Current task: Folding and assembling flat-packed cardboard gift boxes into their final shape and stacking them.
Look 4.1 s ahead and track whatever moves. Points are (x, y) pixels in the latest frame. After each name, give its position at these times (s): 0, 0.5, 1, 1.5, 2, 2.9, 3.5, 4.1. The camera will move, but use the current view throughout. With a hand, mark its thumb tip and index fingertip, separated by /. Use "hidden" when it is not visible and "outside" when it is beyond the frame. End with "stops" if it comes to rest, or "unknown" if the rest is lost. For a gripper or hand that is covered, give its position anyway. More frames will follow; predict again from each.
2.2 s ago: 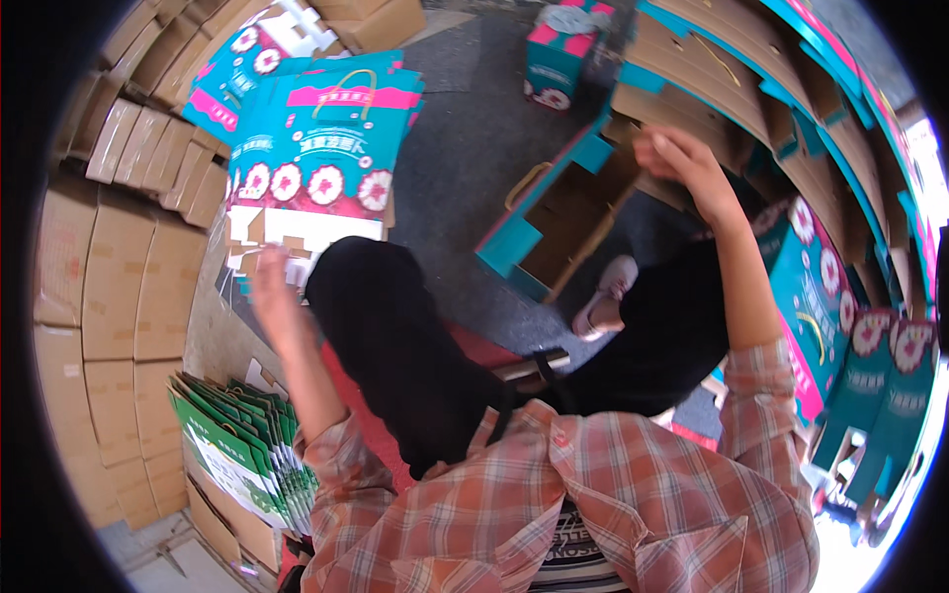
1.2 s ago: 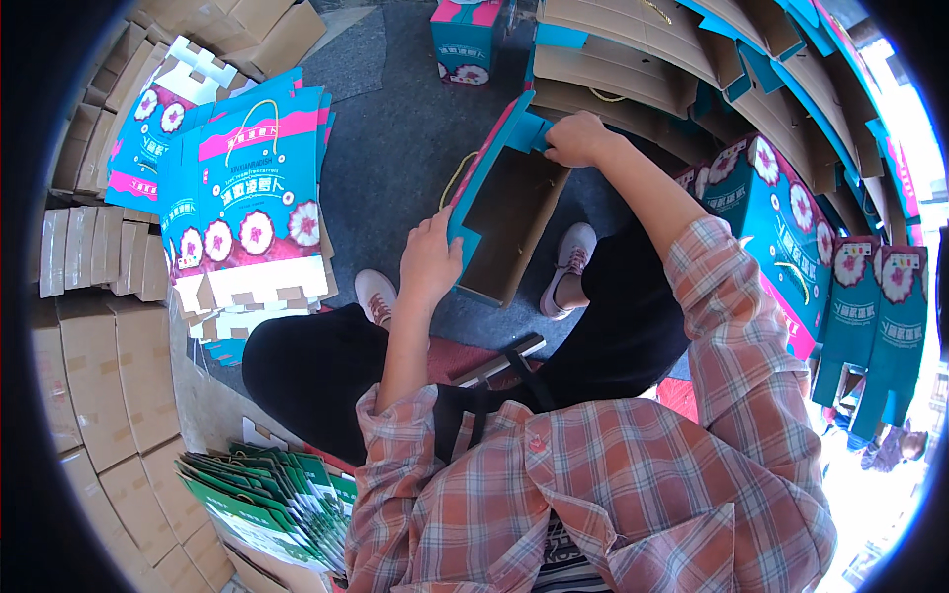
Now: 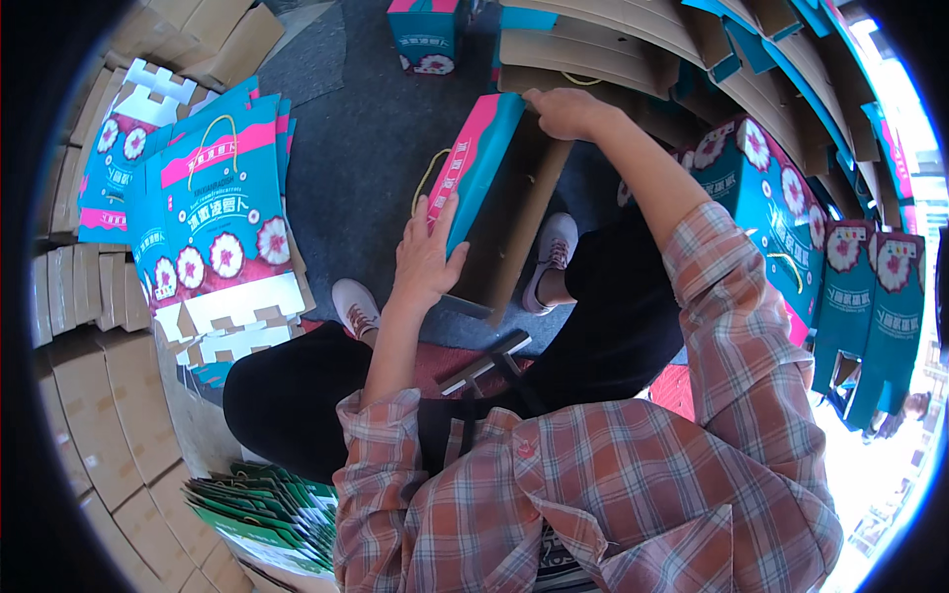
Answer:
teal and pink gift box: (494, 200) (491, 198) (479, 204) (469, 204) (471, 205) (463, 203) (469, 205) (471, 203)
left hand: (461, 243)/(451, 191) (456, 246)/(466, 195) (459, 244)/(469, 207) (451, 298)/(431, 260) (467, 274)/(425, 240) (460, 277)/(443, 252) (478, 284)/(447, 257) (463, 273)/(420, 244)
right hand: (547, 113)/(537, 100) (548, 98)/(532, 88) (516, 151)/(516, 137) (511, 149)/(510, 130) (553, 172)/(535, 133) (534, 182)/(522, 152) (529, 178)/(514, 146) (520, 142)/(496, 92)

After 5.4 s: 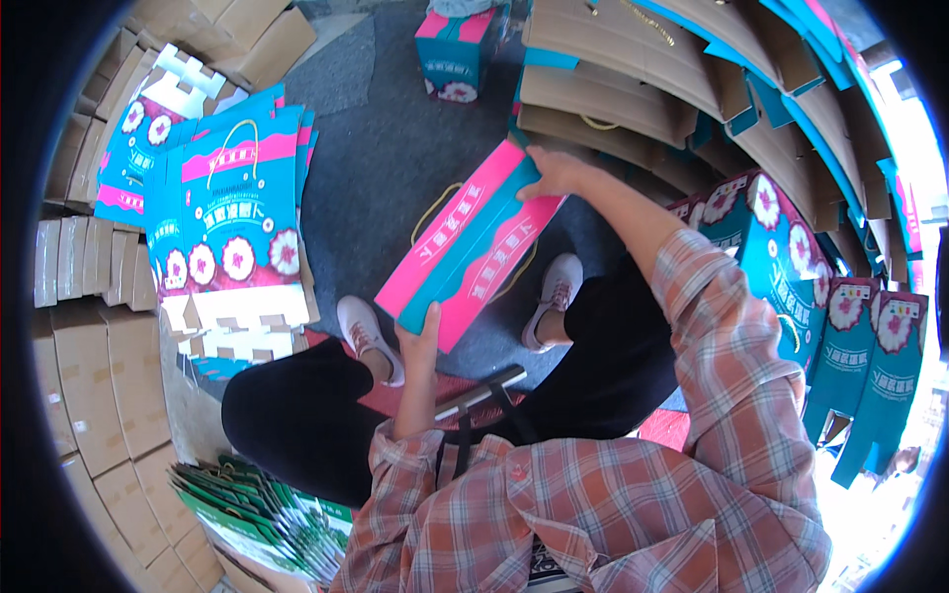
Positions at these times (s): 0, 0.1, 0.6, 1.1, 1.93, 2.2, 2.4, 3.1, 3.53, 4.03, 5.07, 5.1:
teal and pink gift box: (472, 242) (475, 243) (454, 247) (453, 264) (420, 268) (411, 250) (402, 248) (385, 247) (407, 245) (408, 210) (593, 277) (590, 274)
stack of assembled teal gift boxes: (771, 259) (771, 259) (771, 259) (743, 288) (739, 302) (735, 305) (733, 301) (748, 315) (756, 311) (755, 302) stops
left hand: (432, 300)/(402, 297) (435, 298)/(412, 290) (398, 297)/(374, 297) (397, 310)/(383, 313) (387, 304)/(381, 318) (376, 285)/(373, 303) (373, 291)/(356, 299) (339, 281)/(346, 290) (344, 278)/(348, 282) (363, 252)/(362, 259) (507, 291)/(519, 284) (506, 288)/(517, 282)
right hand: (519, 195)/(531, 141) (523, 197)/(537, 146) (554, 150)/(570, 160) (606, 284)/(605, 283) (624, 298)/(625, 292) (634, 299)/(635, 293) (641, 298)/(645, 291) (684, 309)/(688, 297) (689, 307)/(697, 293) (475, 150)/(478, 144) (587, 280)/(615, 259) (557, 269)/(587, 238)

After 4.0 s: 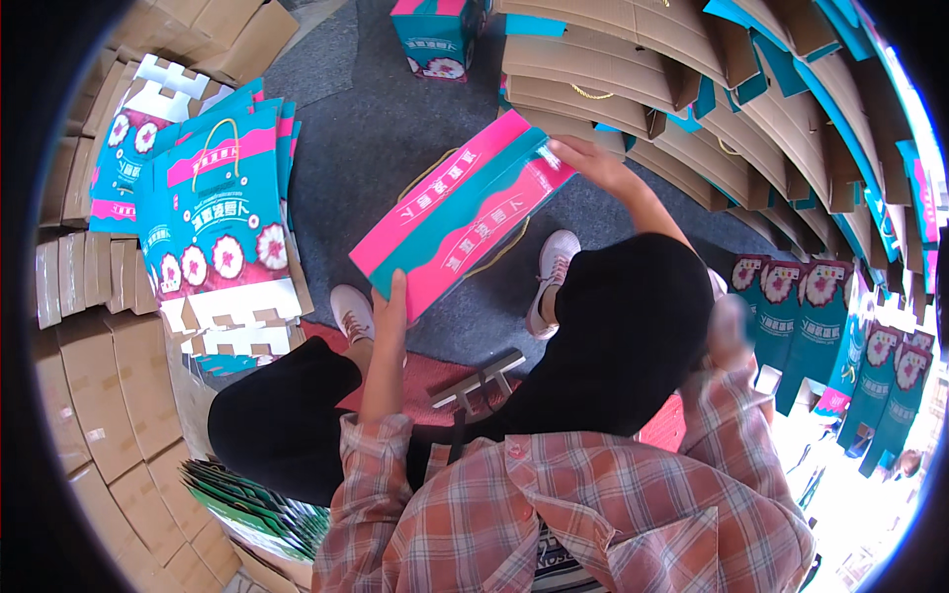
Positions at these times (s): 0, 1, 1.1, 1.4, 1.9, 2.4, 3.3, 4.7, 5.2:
teal and pink gift box: (463, 215) (649, 293) (651, 293) (676, 297) (730, 301) (727, 514) stops
teal and pink gift box: (215, 225) (215, 225) (215, 225) (215, 225) (215, 225) (215, 225) (234, 224) (399, 325) (439, 289)
left hand: (397, 268)/(390, 269) (574, 317)/(580, 303) (573, 313)/(579, 301) (511, 264)/(511, 256) (434, 445)/(394, 399) (354, 591)/(303, 578) (443, 434)/(408, 392) (326, 346)/(332, 315) (375, 308)/(366, 278)
right hand: (558, 144)/(552, 134) (654, 303)/(685, 283) (625, 290)/(661, 258) (625, 294)/(653, 254) (692, 292)/(713, 265) (650, 135)/(613, 118) (278, 247)/(290, 253) (557, 396)/(558, 439) (388, 296)/(403, 222)

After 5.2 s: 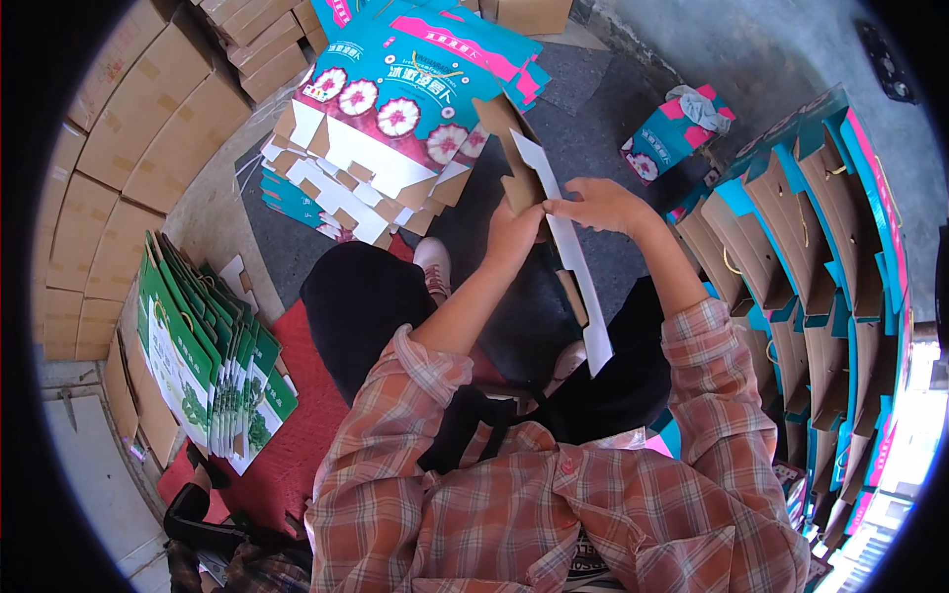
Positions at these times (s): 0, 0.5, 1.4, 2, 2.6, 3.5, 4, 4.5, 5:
teal and pink gift box: (541, 245) (593, 241) (615, 267) (578, 275) (584, 272) (574, 250) (565, 239) (559, 241) (560, 253)
left hand: (541, 200)/(540, 189) (550, 201)/(546, 185) (540, 290)/(530, 200) (532, 288)/(533, 233) (540, 284)/(550, 227) (489, 304)/(526, 254) (464, 303)/(488, 274) (526, 292)/(524, 255) (547, 335)/(545, 303)
right hand: (554, 199)/(575, 182) (628, 189)/(629, 201) (639, 195)/(637, 195) (607, 237)/(661, 184) (609, 213)/(626, 198) (628, 137)/(632, 147) (628, 145)/(625, 144) (610, 173)/(601, 157) (640, 194)/(634, 188)

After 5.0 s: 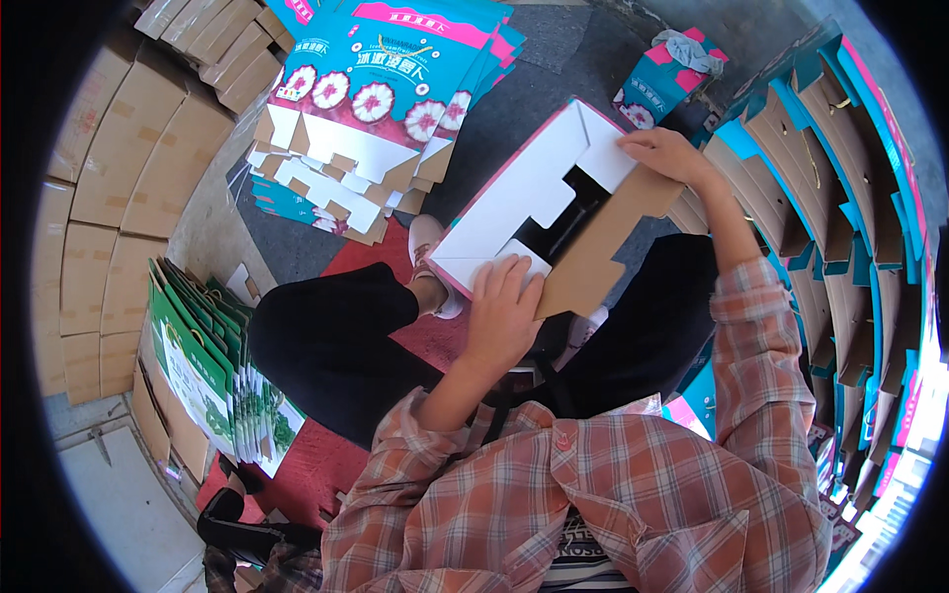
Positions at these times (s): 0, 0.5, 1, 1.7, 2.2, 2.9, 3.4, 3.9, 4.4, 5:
teal and pink gift box: (552, 215) (549, 215) (544, 217) (549, 235) (577, 186) (557, 194) (560, 197) (560, 200) (564, 206) (566, 208)
left hand: (544, 303)/(537, 270) (545, 282)/(524, 241) (553, 294)/(535, 254) (427, 248)/(466, 261) (488, 264)/(481, 225) (466, 237)/(454, 221) (461, 181)/(444, 192) (503, 184)/(496, 197) (496, 212)/(489, 208) (488, 279)/(454, 211)
right hand: (627, 142)/(621, 137) (608, 232)/(585, 184) (602, 250)/(579, 206) (654, 131)/(633, 157) (718, 153)/(688, 159) (665, 156)/(647, 164) (633, 122)/(662, 108) (608, 159)/(619, 161) (642, 180)/(628, 170) (627, 175)/(625, 166)

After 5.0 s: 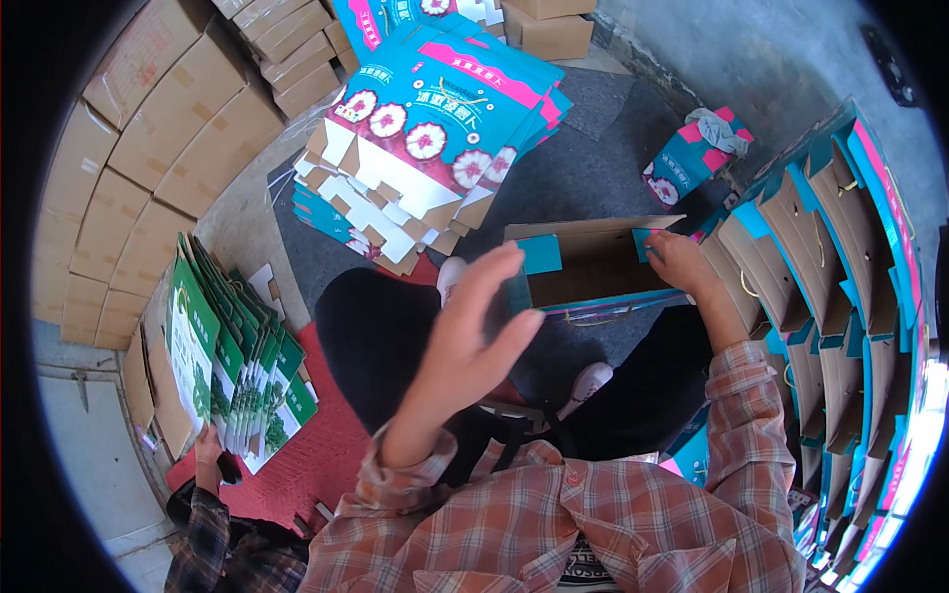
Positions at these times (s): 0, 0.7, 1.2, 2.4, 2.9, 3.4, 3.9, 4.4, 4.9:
pile of flat teal box blanks: (433, 126) (437, 129) (443, 122) (471, 114) (470, 112) (472, 113) (455, 131) stops
left hand: (536, 316)/(516, 256) (400, 205)/(399, 219) (394, 192)/(400, 208) (394, 184)/(402, 189) (384, 178)/(397, 179) (369, 223)/(384, 220) (376, 226)/(384, 220) (370, 216)/(380, 212) (359, 234)/(367, 230)
right hand: (652, 247)/(651, 239) (541, 139)/(547, 152) (531, 115)/(534, 136) (526, 92)/(524, 107) (524, 97)/(522, 106) (516, 140)/(518, 147) (611, 112)/(567, 119) (598, 78)/(570, 95) (584, 95)/(577, 111)

